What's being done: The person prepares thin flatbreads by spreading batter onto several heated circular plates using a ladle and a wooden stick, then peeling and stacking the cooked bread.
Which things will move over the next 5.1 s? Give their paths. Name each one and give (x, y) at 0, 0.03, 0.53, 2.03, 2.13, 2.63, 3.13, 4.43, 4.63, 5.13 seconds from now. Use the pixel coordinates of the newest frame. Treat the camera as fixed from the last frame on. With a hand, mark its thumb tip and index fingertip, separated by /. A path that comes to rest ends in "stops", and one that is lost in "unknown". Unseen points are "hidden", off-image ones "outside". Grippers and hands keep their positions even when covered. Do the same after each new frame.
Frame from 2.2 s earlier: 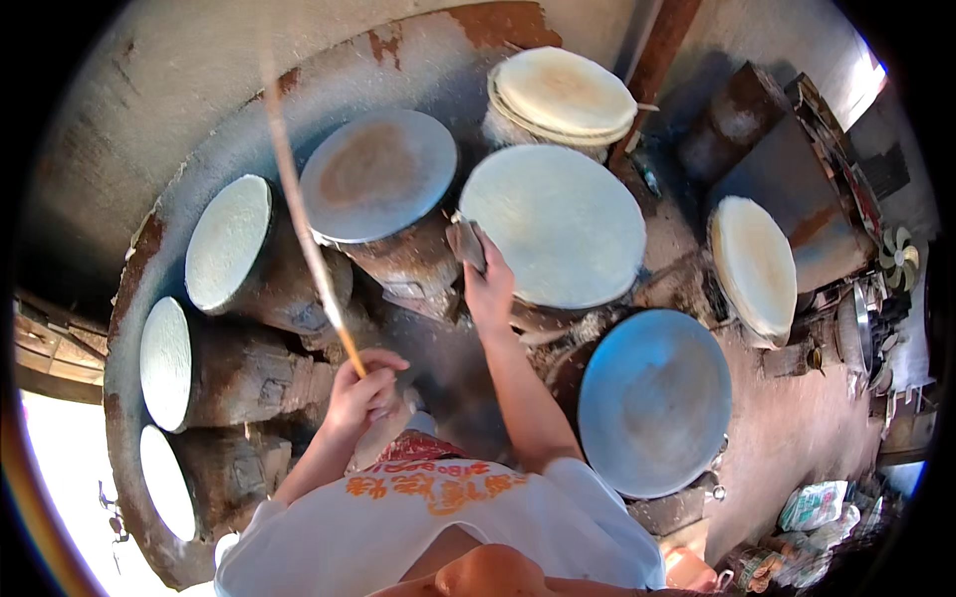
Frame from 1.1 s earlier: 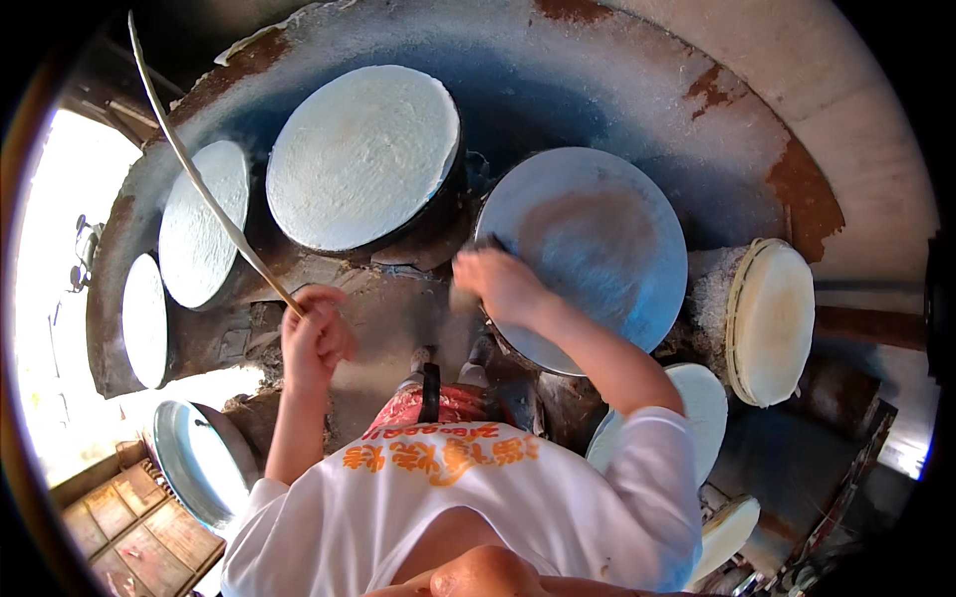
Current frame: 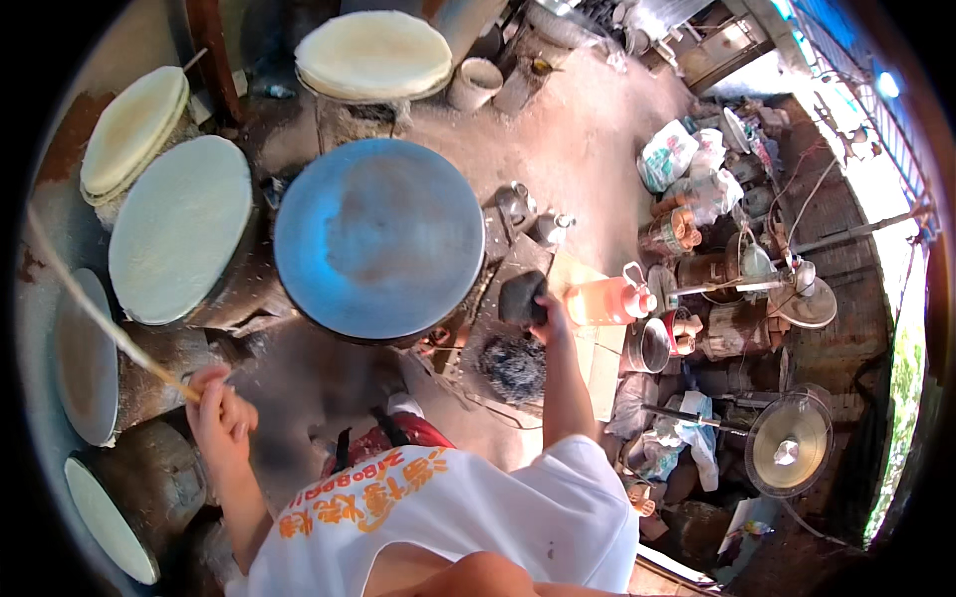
long flat wooden spreading stick: (102, 316) (110, 298) (192, 273) outside outside outside hidden (134, 401) (115, 340) (93, 327)
metal ladle: hidden hidden hidden outside outside outside hidden hidden (52, 385) (62, 343)
left hand: (206, 386)/(216, 377) (221, 374)/(232, 364) (294, 400)/(302, 406) outside outside outside unknown
right hand: (526, 298)/(521, 290) (521, 292)/(517, 286) (458, 255)/(445, 250) outside outside outside outside (192, 439)/(178, 424) (145, 383)/(139, 358) (132, 385)/(123, 364)

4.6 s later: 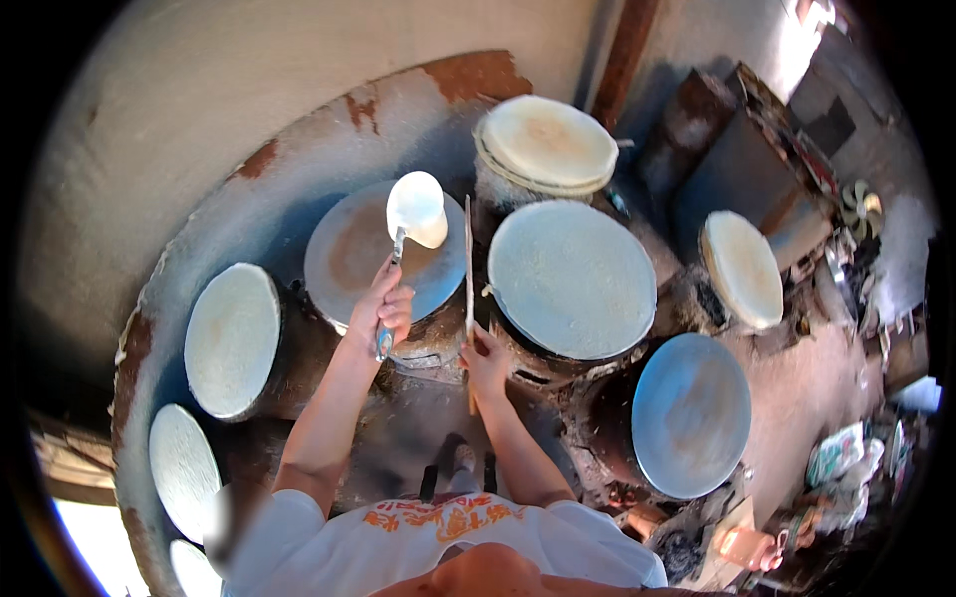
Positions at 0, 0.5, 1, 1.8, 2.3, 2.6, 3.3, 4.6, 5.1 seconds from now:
long flat wooden spreading stick: (469, 291) (456, 257) (461, 259) (409, 218) (386, 224) (394, 220) (379, 249) (404, 254) (373, 314)
metal ladle: (399, 248) (402, 220) (377, 205) (320, 233) (316, 244) (286, 266) (291, 295) (277, 285) (222, 306)
left hand: (392, 273)/(402, 276) (374, 260)/(390, 231) (353, 246)/(364, 220) (316, 263)/(316, 245) (318, 279)/(315, 264) (305, 300)/(293, 286) (324, 333)/(296, 320) (291, 341)/(284, 309) (236, 375)/(231, 335)
right hand: (465, 348)/(475, 327) (447, 333)/(460, 314) (439, 328)/(447, 305) (422, 277)/(421, 257) (424, 269)/(414, 251) (442, 247)/(426, 236) (445, 247)/(427, 240) (451, 333)/(442, 316) (371, 353)/(379, 340)

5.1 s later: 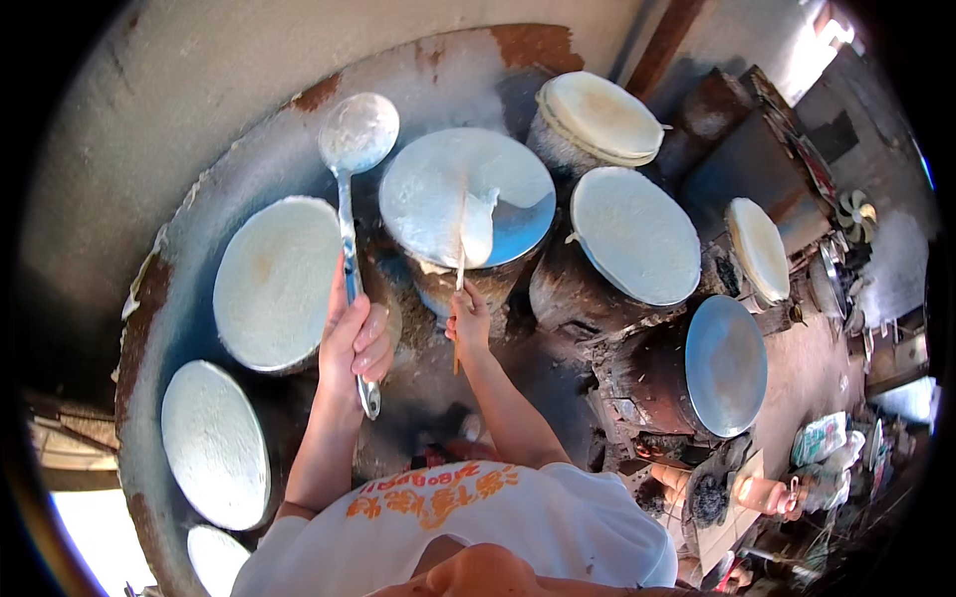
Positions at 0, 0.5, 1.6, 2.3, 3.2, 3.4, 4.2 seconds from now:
long flat wooden spreading stick: (460, 254) (508, 239) (544, 231) (510, 254) (670, 364) (754, 429) (733, 435)
metal ladle: (347, 216) (392, 223) (494, 185) (498, 254) (746, 351) (776, 396) (757, 383)
left hand: (361, 300)/(348, 254) (405, 300)/(388, 257) (491, 202)/(490, 201) (487, 257)/(481, 276) (722, 370)/(732, 370) (761, 395)/(754, 410) (729, 378)/(750, 381)
right hand: (457, 294)/(462, 282) (524, 297)/(523, 283) (566, 271)/(564, 261) (526, 281)/(526, 262) (652, 435)/(660, 420) (715, 465)/(723, 456) (685, 457)/(704, 454)

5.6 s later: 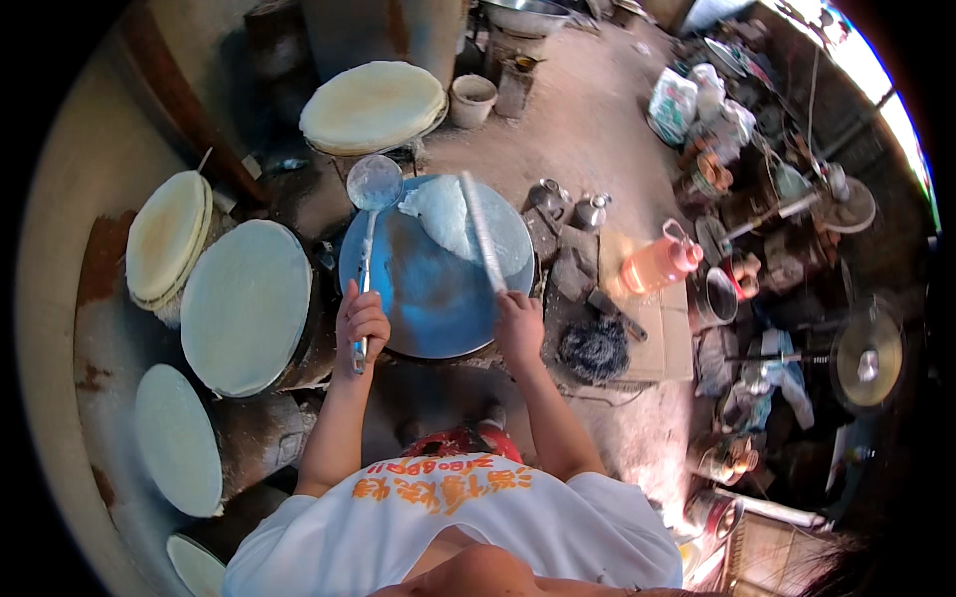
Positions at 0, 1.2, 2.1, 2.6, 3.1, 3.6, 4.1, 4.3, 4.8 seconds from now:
long flat wooden spreading stick: (482, 239) (430, 271) (463, 295) (383, 333) (442, 342) (483, 332) (504, 288) (512, 340) (500, 297)
metal ladle: (367, 246) (375, 349) (378, 379) (328, 344) (268, 403) (305, 386) (422, 324) (433, 307) (462, 279)
left hand: (354, 281)/(352, 310) (416, 394)/(382, 368) (412, 444)/(388, 420) (340, 409)/(327, 367) (302, 478)/(278, 418) (348, 464)/(316, 409) (447, 396)/(415, 343) (460, 380)/(431, 328) (466, 324)/(458, 290)
right hand: (503, 315)/(499, 294) (495, 266)/(479, 261) (544, 285)/(524, 280) (414, 374)/(412, 359) (425, 386)/(430, 371) (497, 386)/(496, 371) (538, 350)/(529, 344) (547, 372)/(537, 362) (541, 358)/(539, 337)

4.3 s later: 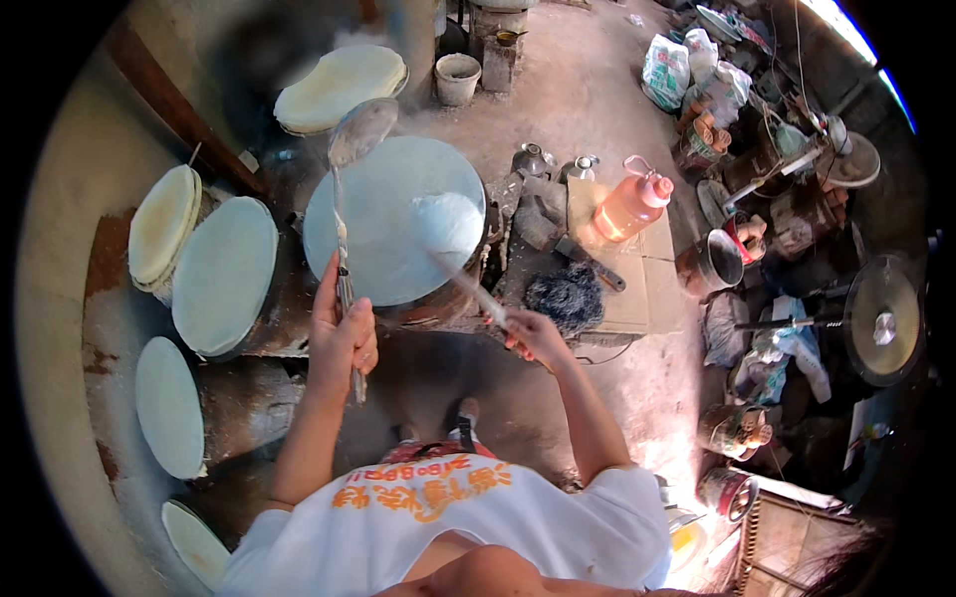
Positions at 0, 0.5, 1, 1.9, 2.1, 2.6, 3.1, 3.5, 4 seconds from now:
long flat wooden spreading stick: (468, 285) (451, 242) (481, 270) (348, 404) (343, 551) (273, 579) (155, 521) (152, 541) (174, 596)
metal ladle: (341, 231) (376, 208) (358, 251) (273, 489) outside hidden hidden hidden hidden
thin flatbread with a browned spot: (194, 543) (194, 543) (194, 543) (194, 543) (194, 543) (194, 543) (194, 543) (208, 562) (201, 575)
left hand: (368, 301)/(345, 255) (379, 249)/(376, 221) (367, 262)/(359, 268) (318, 540)/(351, 560) outside outside outside outside/(221, 596) (202, 591)/(199, 586)
right hand: (507, 317)/(497, 307) (500, 302)/(496, 281) (488, 336)/(486, 325) (432, 391)/(419, 383) (382, 493)/(362, 497) (295, 565)/(292, 557) (177, 503)/(171, 494) (168, 514)/(164, 511) (170, 544)/(162, 545)

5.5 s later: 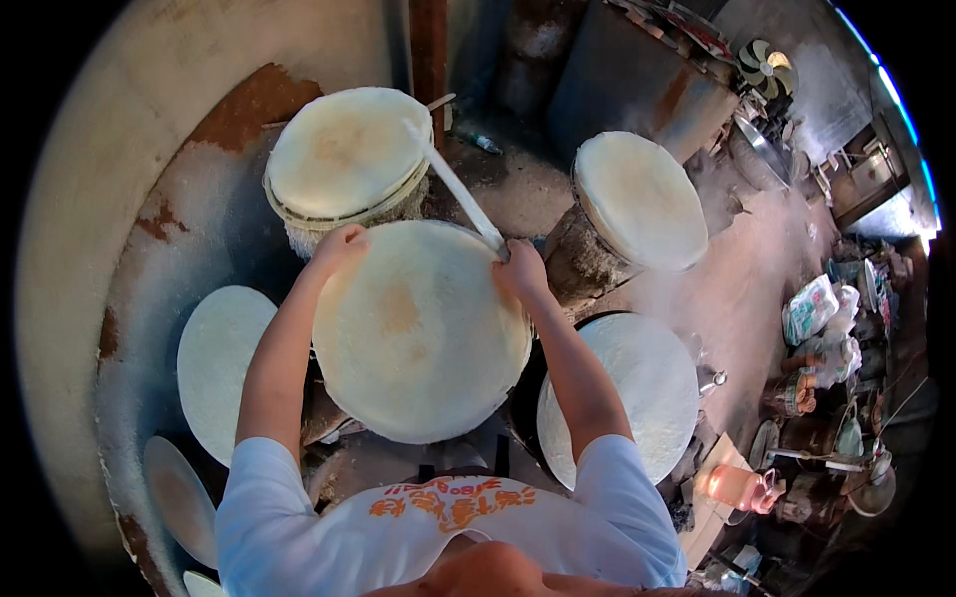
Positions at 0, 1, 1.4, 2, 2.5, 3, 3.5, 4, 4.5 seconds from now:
long flat wooden spreading stick: (456, 187) (514, 197) (744, 288) (767, 155) (722, 211) (723, 213) (721, 213) (647, 374) (635, 382)
thin flatbread with a browned spot: (421, 330) (425, 375) (418, 441) (608, 205) (668, 199) (660, 199) (658, 204) (751, 309) (751, 309)
left hand: (370, 246)/(365, 245) (310, 355)/(304, 350) (350, 471)/(349, 459) (610, 104)/(584, 93) (601, 219)/(605, 209) (702, 429)/(770, 443) (601, 468)/(726, 400) (612, 489)/(621, 458) (617, 499)/(622, 476)
right hand: (501, 262)/(508, 247) (535, 346)/(548, 346) (580, 414)/(601, 416) (720, 241)/(733, 247) (681, 255)/(680, 247) (688, 258)/(686, 251) (685, 258)/(682, 249) (631, 448)/(639, 430) (678, 530)/(696, 515)

